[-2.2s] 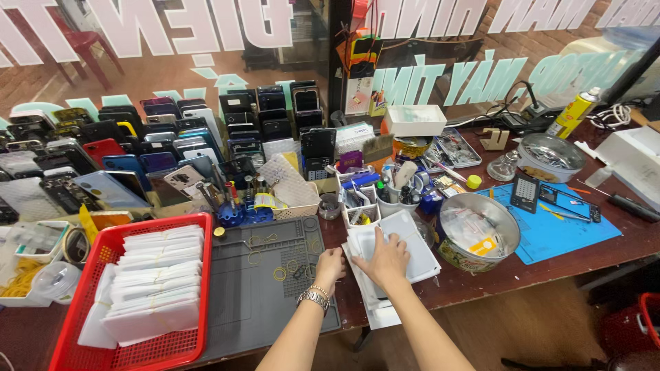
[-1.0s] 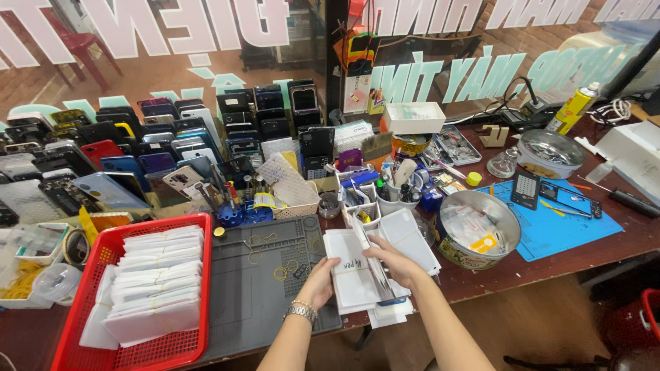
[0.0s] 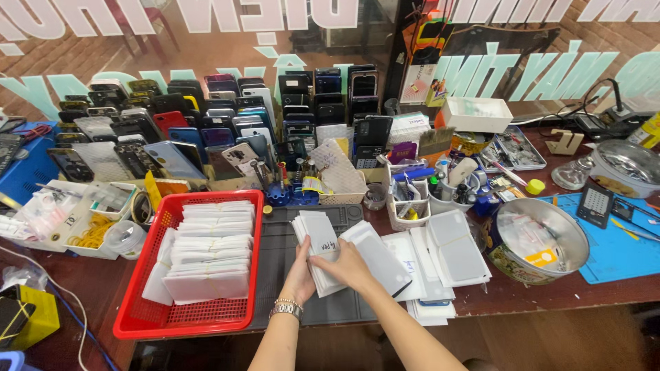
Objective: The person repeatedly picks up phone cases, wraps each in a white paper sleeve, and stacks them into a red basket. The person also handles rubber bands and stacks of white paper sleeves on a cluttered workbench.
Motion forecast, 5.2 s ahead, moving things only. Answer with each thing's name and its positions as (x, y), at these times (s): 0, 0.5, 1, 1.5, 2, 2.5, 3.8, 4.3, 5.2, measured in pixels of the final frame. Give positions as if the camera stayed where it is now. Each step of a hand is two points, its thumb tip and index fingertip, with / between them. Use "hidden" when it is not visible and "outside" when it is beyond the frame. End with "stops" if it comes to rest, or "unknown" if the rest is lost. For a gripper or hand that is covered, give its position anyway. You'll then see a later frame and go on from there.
stack of white sleeves with black handwriting: (320, 250) (317, 253) (315, 251) (321, 258) (320, 259) (320, 256) (302, 247) (308, 250) (321, 266)
small stack of grey-white sleeves: (376, 258) (376, 258) (376, 258) (365, 255) (372, 257) (362, 272) stops
white sleeve with blue handwriting: (402, 262) (402, 262) (402, 262) (402, 262) (404, 264) (377, 227) (347, 252) (314, 295) (314, 295)
yellow rubber band: (321, 253) (317, 254) (315, 253) (324, 259) (321, 261) (323, 256) (304, 237) (310, 249) (331, 219)
left hand: (306, 238)/(316, 237) (303, 239)/(324, 242) (306, 238)/(318, 237) (318, 255)/(291, 244) (376, 265)/(380, 253) (323, 251)/(303, 239) (289, 247)/(304, 244) (309, 257)/(308, 243) (323, 276)/(321, 253)
right hand: (314, 259)/(341, 239) (310, 266)/(336, 239) (313, 264)/(331, 237) (362, 261)/(379, 239) (403, 250)/(414, 242) (380, 213)/(382, 210) (359, 242)/(356, 236) (329, 239)/(332, 234) (333, 209)/(324, 214)

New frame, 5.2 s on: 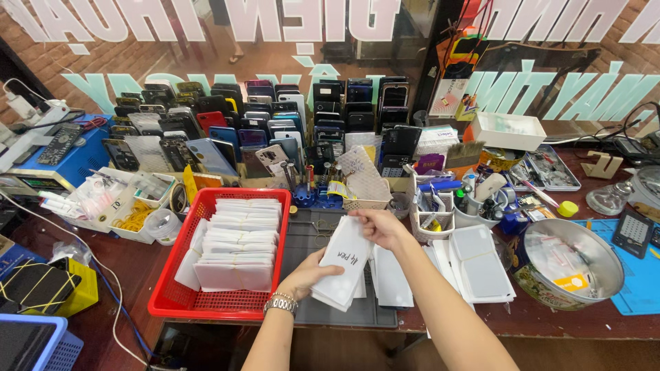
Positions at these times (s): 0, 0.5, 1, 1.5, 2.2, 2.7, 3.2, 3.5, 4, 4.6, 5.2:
stack of white sleeves with black handwriting: (342, 263) (328, 243) (315, 252) (311, 266) (327, 264) (322, 258) (328, 262) (332, 281) (332, 274) (332, 237) (330, 236)
white sleeve with blue handwriting: (359, 285) (359, 285) (359, 285) (320, 228) (324, 223) (337, 236) (360, 212) (342, 226) (311, 229) (331, 192) (327, 203)
yellow rubber band: (356, 218) (378, 216) (375, 218) hidden hidden hidden hidden hidden hidden hidden hidden
left hand: (344, 271)/(343, 250) (329, 254)/(327, 244) (309, 244)/(315, 246) (304, 254)/(314, 257) (309, 246)/(325, 244) (322, 245)/(323, 244) (314, 244)/(324, 247) (318, 243)/(337, 252) (311, 240)/(330, 245) (327, 237)/(319, 215) (330, 243)/(318, 224)
right hand: (358, 209)/(350, 213) (376, 211)/(373, 215) (372, 222)/(376, 213) (332, 266)/(356, 240) (340, 248)/(345, 240) (348, 254)/(345, 249) (371, 234)/(368, 222) (361, 247)/(344, 244) (331, 252)/(324, 234) (337, 242)/(344, 220) (334, 249)/(341, 228)

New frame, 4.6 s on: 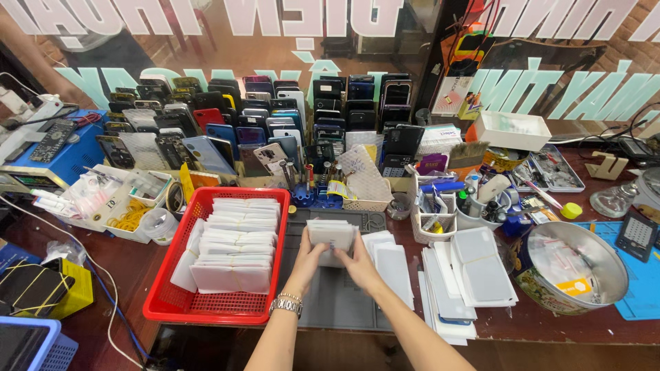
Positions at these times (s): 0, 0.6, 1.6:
stack of white sleeves with black handwriting: (331, 243) (329, 242) (309, 273)
white sleeve with blue handwriting: (331, 245) (329, 244) (308, 266)
left hand: (325, 245)/(318, 221) (329, 250)/(317, 229) (309, 263)/(306, 262)
right hand: (336, 249)/(344, 226) (333, 255)/(341, 234) (342, 262)/(343, 257)

